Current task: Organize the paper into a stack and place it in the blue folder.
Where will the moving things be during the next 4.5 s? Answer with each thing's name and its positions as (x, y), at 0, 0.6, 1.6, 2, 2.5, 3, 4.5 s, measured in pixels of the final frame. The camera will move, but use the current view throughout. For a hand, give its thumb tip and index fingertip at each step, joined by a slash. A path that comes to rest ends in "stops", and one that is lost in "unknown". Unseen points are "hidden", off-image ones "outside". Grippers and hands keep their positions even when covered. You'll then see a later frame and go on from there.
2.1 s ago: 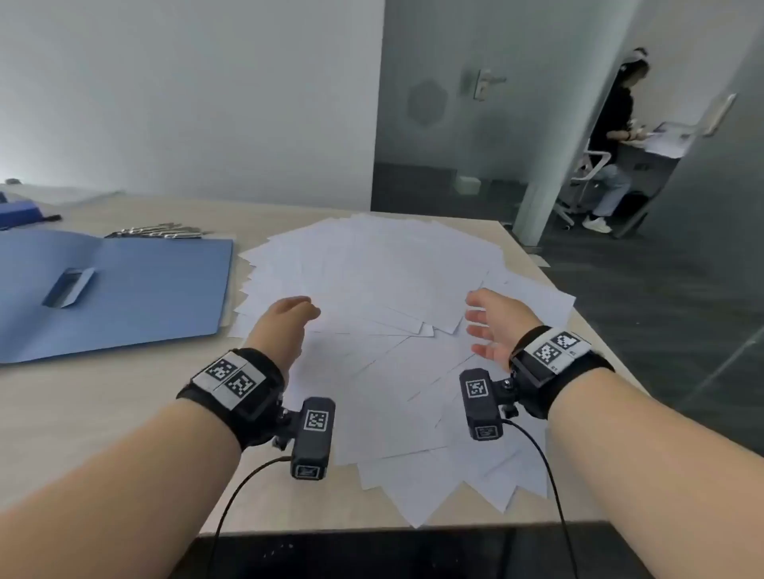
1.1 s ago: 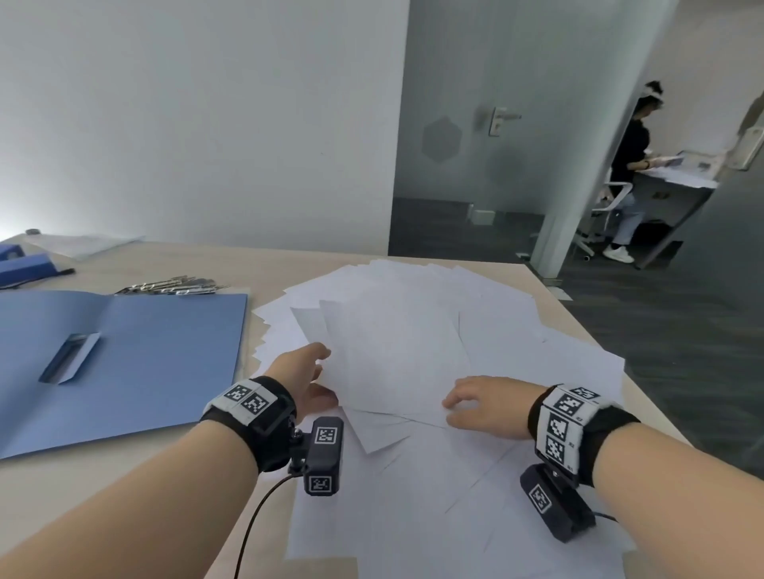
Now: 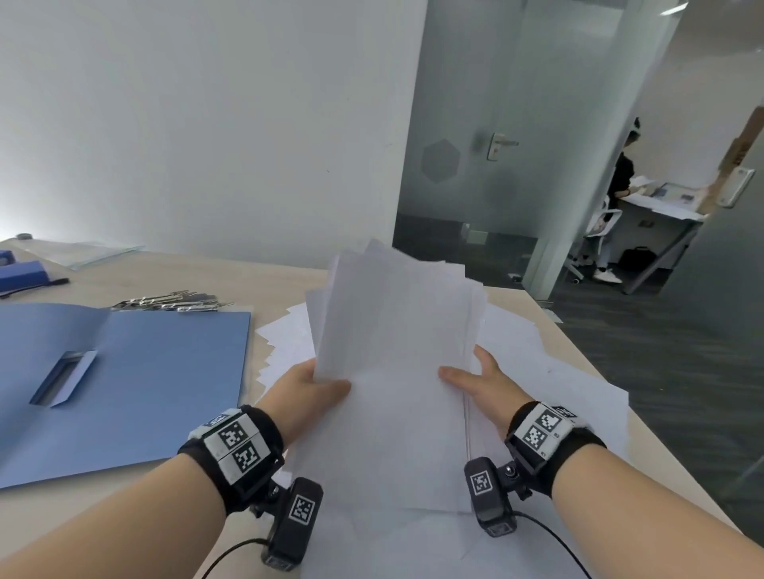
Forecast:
bunch of white paper sheets: (394, 376) (415, 344) (328, 383) (157, 447) (135, 440) stops
bunch of white paper sheets: hidden hidden hidden hidden hidden (430, 431) (452, 410)
left hand: (351, 383)/(352, 378) (355, 359)/(357, 330) (236, 394)/(258, 386) (25, 476)/(44, 465) (229, 417)/(242, 391) (402, 487)/(392, 429) (449, 494)/(447, 436)
right hand: (441, 367)/(463, 346) (462, 354)/(459, 342) (388, 387)/(379, 397) (321, 423)/(317, 436) (424, 408)/(418, 416) (523, 431)/(522, 416) (537, 444)/(524, 417)

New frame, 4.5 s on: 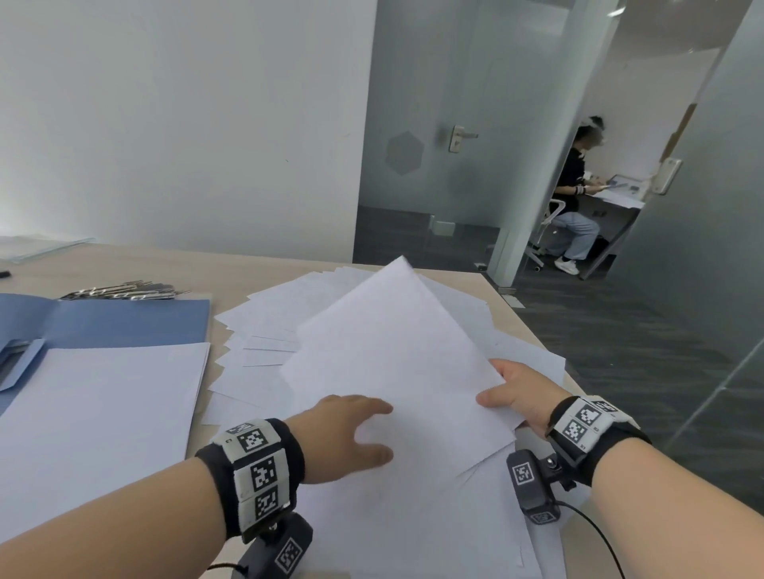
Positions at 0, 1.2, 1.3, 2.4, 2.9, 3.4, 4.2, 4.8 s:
bunch of white paper sheets: (400, 376) (414, 364) (398, 367) (406, 333) (408, 345) (298, 351) (119, 401) (119, 401)
left hand: (393, 446)/(394, 399) (325, 375)/(318, 383) (320, 369)/(330, 382) (352, 320)/(348, 304) (356, 364)/(357, 347) (218, 374)/(230, 352) (9, 426)/(11, 397) (309, 377)/(309, 362)
right hand: (478, 403)/(468, 381) (481, 397)/(469, 382) (469, 402)/(456, 381) (452, 336)/(445, 319) (441, 356)/(438, 344) (360, 379)/(344, 360) (206, 407)/(204, 410) (419, 408)/(422, 408)

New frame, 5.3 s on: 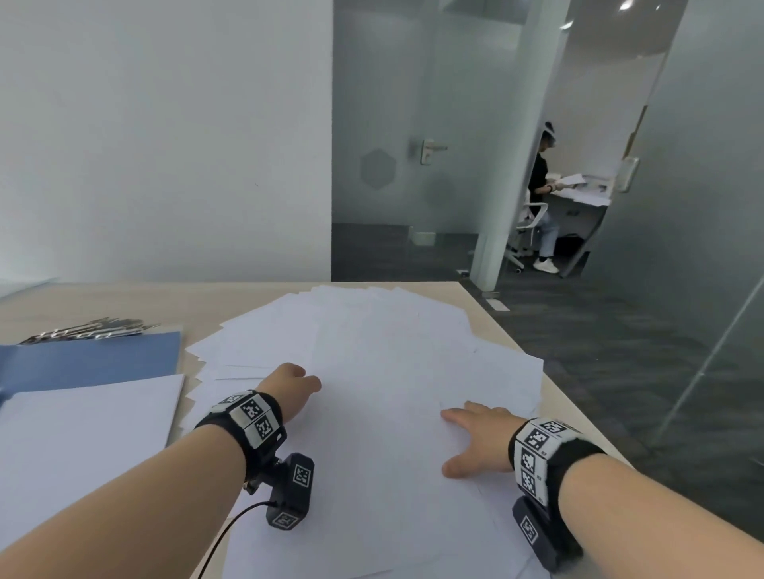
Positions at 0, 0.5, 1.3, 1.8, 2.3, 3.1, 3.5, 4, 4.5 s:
bunch of white paper sheets: (388, 412) (392, 409) (398, 418) (389, 443) (388, 427) (389, 418) (383, 424) (397, 330) (401, 363)
left hand: (315, 383)/(300, 373) (334, 382)/(323, 381) (358, 417)/(349, 393) (304, 429)/(321, 404) (327, 423)/(324, 408) (300, 413)/(318, 426) (321, 423)/(324, 424) (312, 391)/(325, 356) (344, 383)/(339, 339)
right hand: (443, 470)/(445, 406) (456, 473)/(445, 408) (426, 457)/(434, 403) (467, 421)/(469, 414) (455, 370)/(459, 369) (462, 376)/(444, 407) (440, 424)/(433, 418) (447, 362)/(443, 349) (450, 364)/(444, 351)

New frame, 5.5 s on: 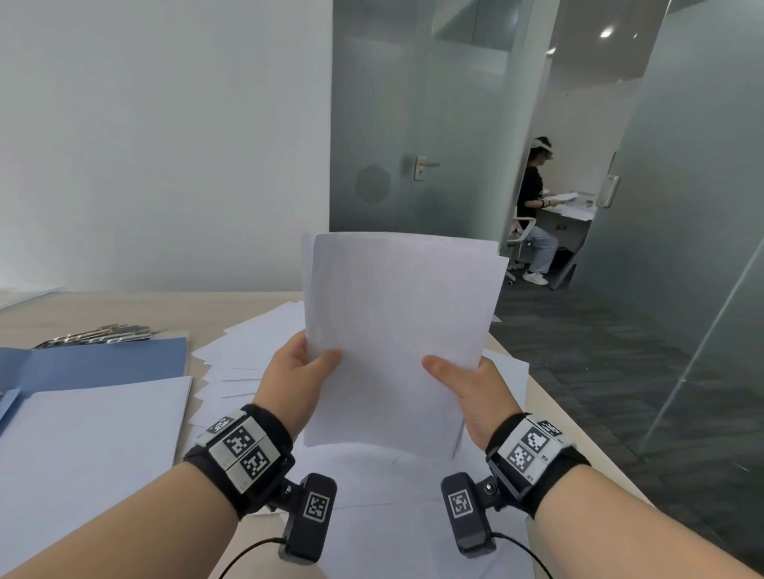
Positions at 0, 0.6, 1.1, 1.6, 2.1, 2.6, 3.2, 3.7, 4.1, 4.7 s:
bunch of white paper sheets: (394, 343) (333, 374) (157, 453) (109, 476) (82, 476) stops
bunch of white paper sheets: hidden hidden hidden hidden (297, 354) (297, 354) (287, 355) (292, 349) (296, 339) (317, 380)
left hand: (336, 354)/(342, 337) (256, 389)/(272, 368) outside/(13, 437) outside (214, 417)/(221, 407) (297, 392)/(305, 388) (306, 402)/(318, 402) (306, 401)/(318, 401) (312, 399)/(319, 401) (315, 398)/(306, 401)
right hand: (426, 362)/(423, 352) (378, 390)/(368, 381) (196, 442)/(187, 428) (146, 453)/(148, 456) (287, 415)/(294, 423) (373, 379)/(374, 367) (358, 379)/(361, 357) (370, 366)/(342, 346) (376, 354)/(373, 355) (346, 440)/(345, 433)

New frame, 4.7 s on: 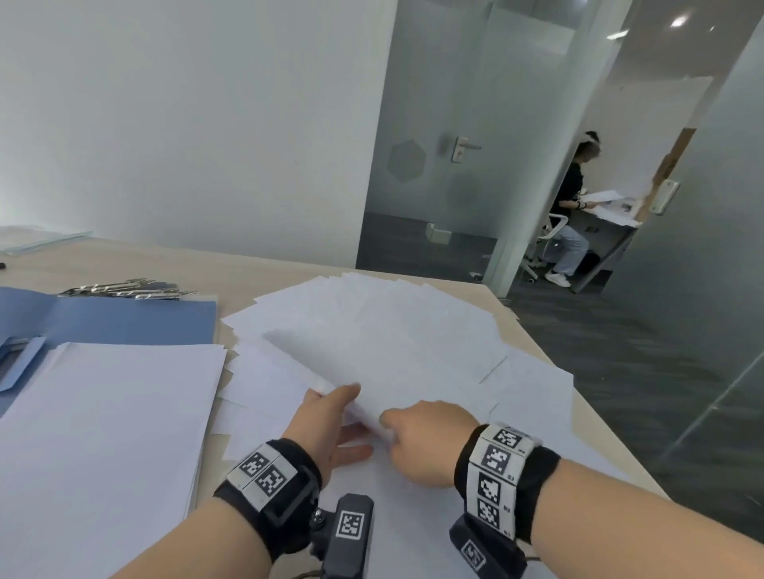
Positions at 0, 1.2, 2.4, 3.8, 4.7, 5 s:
bunch of white paper sheets: (376, 376) (378, 463) (372, 451) (384, 462) (390, 453) (376, 460)
left hand: (360, 390)/(346, 390) (323, 454)/(321, 433) (318, 442)/(314, 422) (304, 448)/(304, 427) (326, 409)/(313, 409) (320, 439)/(316, 405)
right hand: (392, 442)/(388, 431) (459, 399)/(462, 377) (459, 405)/(462, 392) (489, 446)/(497, 453) (475, 471)/(443, 427) (429, 438)/(435, 441)

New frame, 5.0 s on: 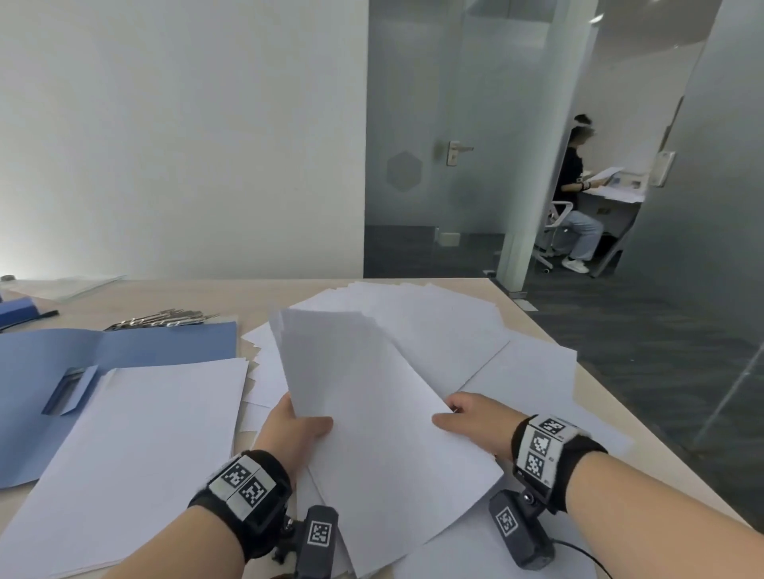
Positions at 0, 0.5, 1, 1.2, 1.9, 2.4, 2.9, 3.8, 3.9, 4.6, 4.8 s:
bunch of white paper sheets: (376, 432) (379, 304) (394, 334) (403, 348) (409, 353) (410, 355) (410, 347) (410, 351) (410, 350) (374, 350) (299, 375)
left hand: (331, 424)/(327, 397) (340, 332)/(331, 305) (359, 341)/(346, 307) (350, 350)/(337, 309) (368, 373)/(359, 345) (363, 381)/(359, 360) (342, 225)/(348, 238) (372, 327)/(360, 308) (371, 339)/(360, 323) (307, 392)/(324, 378) (225, 408)/(237, 399)
right hand: (431, 417)/(439, 420) (441, 351)/(437, 333) (432, 361)/(430, 351) (441, 363)/(442, 350) (446, 357)/(442, 347) (444, 368)/(440, 360) (461, 284)/(456, 287) (456, 333)/(449, 326) (458, 332)/(450, 326) (409, 374)/(403, 372) (358, 384)/(350, 380)

